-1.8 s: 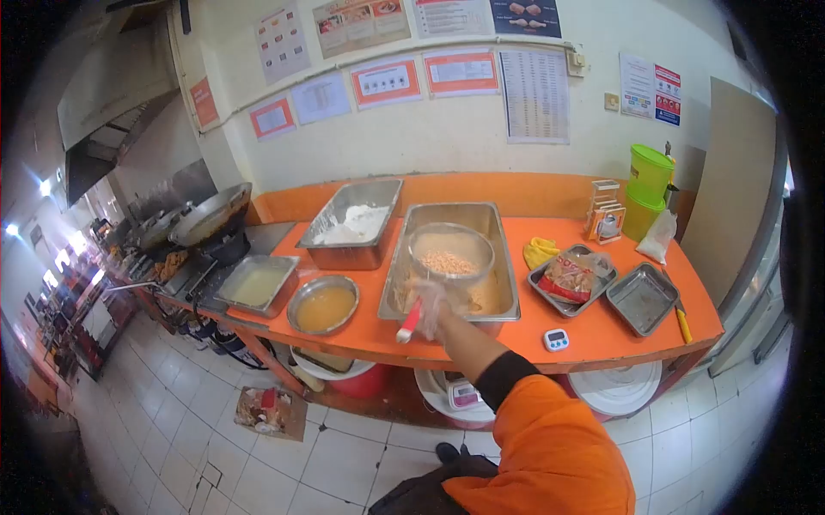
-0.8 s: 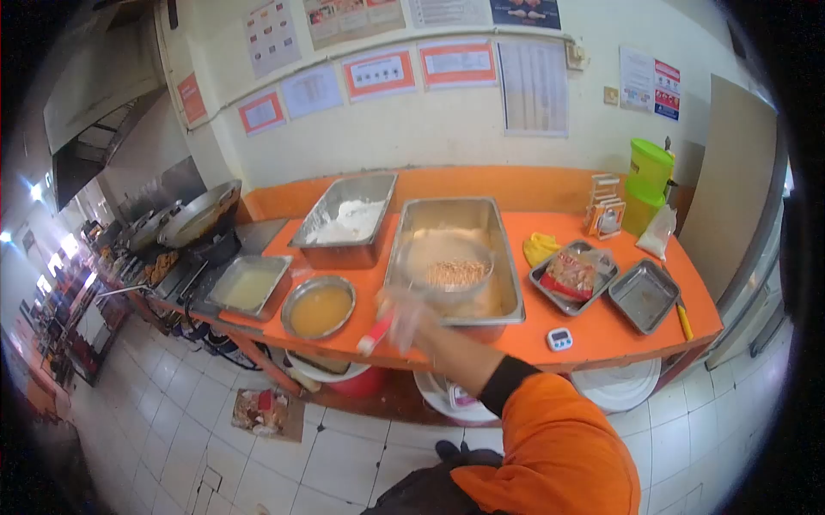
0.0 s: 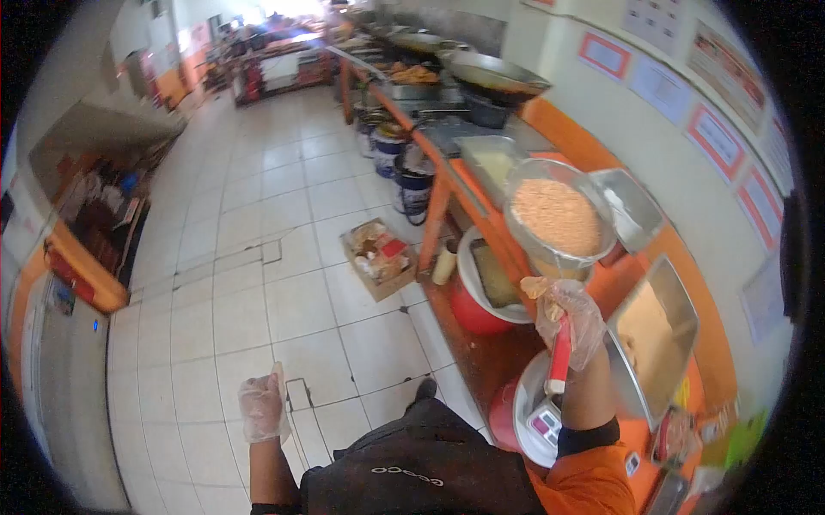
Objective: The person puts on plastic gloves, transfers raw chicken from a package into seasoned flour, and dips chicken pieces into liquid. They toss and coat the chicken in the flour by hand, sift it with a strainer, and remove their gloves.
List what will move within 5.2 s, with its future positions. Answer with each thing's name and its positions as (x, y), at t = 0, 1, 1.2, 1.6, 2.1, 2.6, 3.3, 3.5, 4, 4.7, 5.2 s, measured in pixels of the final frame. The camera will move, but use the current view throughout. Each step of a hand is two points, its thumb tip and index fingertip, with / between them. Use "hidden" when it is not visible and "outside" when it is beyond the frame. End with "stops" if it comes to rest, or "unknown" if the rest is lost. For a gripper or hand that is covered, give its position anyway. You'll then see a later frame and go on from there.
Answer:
mesh strainer with red handle: (558, 214) (382, 232) (383, 232) (391, 208) (557, 163) (663, 301) (653, 319) (666, 315) (653, 318) (662, 307) (662, 305)
left hand: (274, 377)/(273, 381) (289, 319)/(291, 323) (291, 331)/(291, 328) (294, 346)/(290, 344) (383, 302)/(386, 291) (663, 317)/(662, 313) (630, 333)/(628, 324) (633, 334)/(633, 328) (624, 340)/(623, 334) (625, 333)/(625, 330) (630, 336)/(629, 333)
right hand: (551, 285)/(533, 282) (384, 245)/(387, 244) (388, 247)/(392, 244) (390, 241)/(391, 239) (611, 230)/(599, 227) (677, 347)/(670, 344) (679, 348)/(680, 349) (688, 344)/(692, 336) (679, 348)/(687, 339) (691, 335)/(689, 338) (661, 343)/(660, 346)

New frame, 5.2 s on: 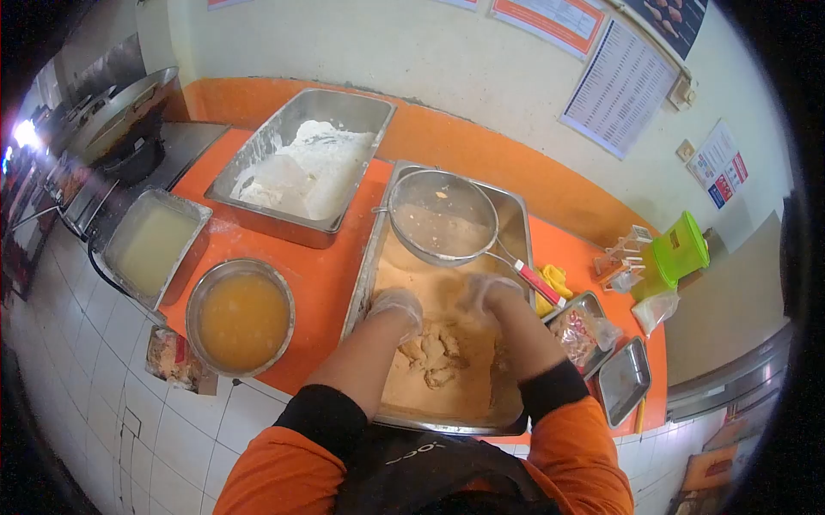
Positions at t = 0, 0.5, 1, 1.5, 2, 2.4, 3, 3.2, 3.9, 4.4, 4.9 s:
bunch of chicken pieces: (434, 354) (429, 349) (431, 351) (425, 350) (428, 365) (415, 364) (414, 340) (416, 337) (426, 337) (411, 338) (436, 361)
left hand: (408, 325)/(406, 315) (415, 356)/(409, 344) (426, 339)/(421, 329) (405, 351)/(412, 316) (406, 376)/(404, 361) (423, 342)/(419, 341) (431, 292)/(411, 298) (434, 292)/(417, 297) (406, 307)/(403, 305) (409, 305)/(406, 302) (426, 327)/(417, 326)
right hand: (463, 302)/(468, 297) (439, 365)/(439, 350) (427, 360)/(432, 343) (442, 358)/(445, 348) (446, 376)/(448, 369) (413, 363)/(408, 342) (413, 343)/(414, 332) (416, 346)/(415, 333) (429, 340)/(433, 315) (412, 347)/(413, 330) (448, 362)/(450, 347)

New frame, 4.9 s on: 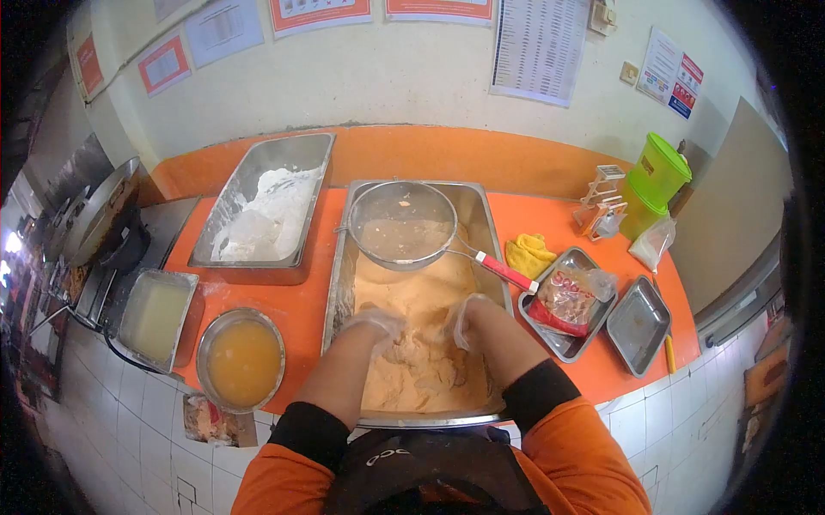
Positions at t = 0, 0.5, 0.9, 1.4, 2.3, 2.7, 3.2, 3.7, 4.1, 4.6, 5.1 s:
bunch of chicken pieces: (421, 358) (417, 353) (410, 348) (399, 338) (396, 352) (421, 352) (407, 329) (414, 348) (406, 347) (404, 327) (385, 344)
left hand: (400, 328)/(395, 330) (398, 354)/(393, 340) (395, 344)/(388, 337) (376, 335)/(375, 326) (385, 346)/(381, 341) (401, 332)/(388, 334) (405, 319)/(393, 319) (402, 339)/(402, 335) (402, 320)/(397, 321) (387, 310)/(388, 310) (382, 303)/(374, 304)
right hand: (433, 356)/(435, 342) (433, 368)/(437, 355) (421, 359)/(420, 346) (398, 344)/(400, 332) (405, 349)/(402, 330) (437, 366)/(438, 346) (418, 334)/(420, 317) (439, 360)/(438, 336) (416, 357)/(419, 341) (427, 350)/(424, 326) (393, 363)/(381, 342)

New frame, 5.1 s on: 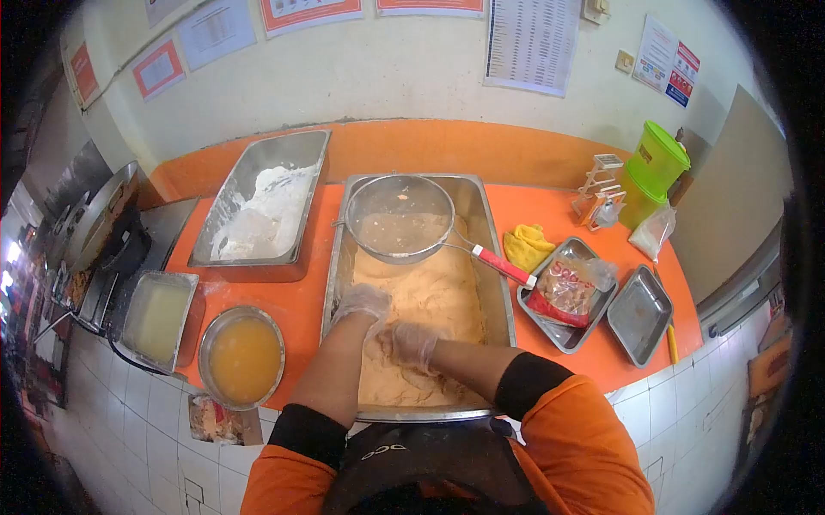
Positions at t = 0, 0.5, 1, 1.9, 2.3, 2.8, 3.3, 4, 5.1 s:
mesh strainer with red handle: (400, 219) (400, 219) (400, 219) (400, 219) (400, 219) (400, 219) (399, 232) (429, 252) (404, 217)
bunch of chicken pieces: (384, 337) (431, 366) (420, 355) (415, 221) (401, 224) (401, 224) (393, 241) (429, 271) (400, 224)
left hand: (380, 297)/(372, 298) (401, 341)/(393, 345) (399, 359)/(397, 352) (415, 241)/(417, 224) (397, 291)/(389, 269) (402, 368)/(395, 344) (386, 363)/(382, 349) (351, 461)/(337, 448) (373, 412)/(357, 390)
right hand: (392, 357)/(380, 336) (441, 382)/(443, 373) (429, 350)/(430, 341) (433, 242)/(428, 218) (453, 354)/(448, 353) (450, 234)/(449, 231) (429, 294)/(419, 297) (393, 347)/(389, 349) (488, 261)/(486, 252)

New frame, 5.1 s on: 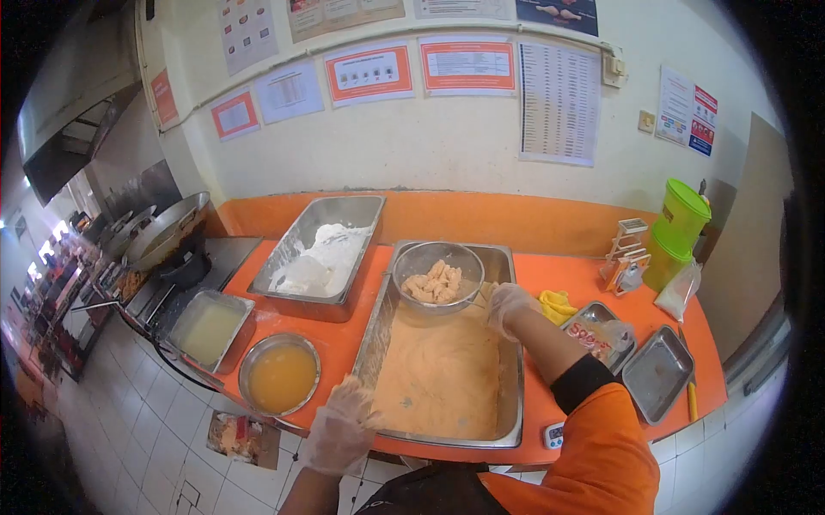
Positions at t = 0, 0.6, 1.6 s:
left hand: (381, 420)/(372, 398) (410, 375)/(407, 363) (343, 430)/(345, 401)
right hand: (501, 315)/(502, 309) (482, 412)/(465, 401) (453, 356)/(463, 330)

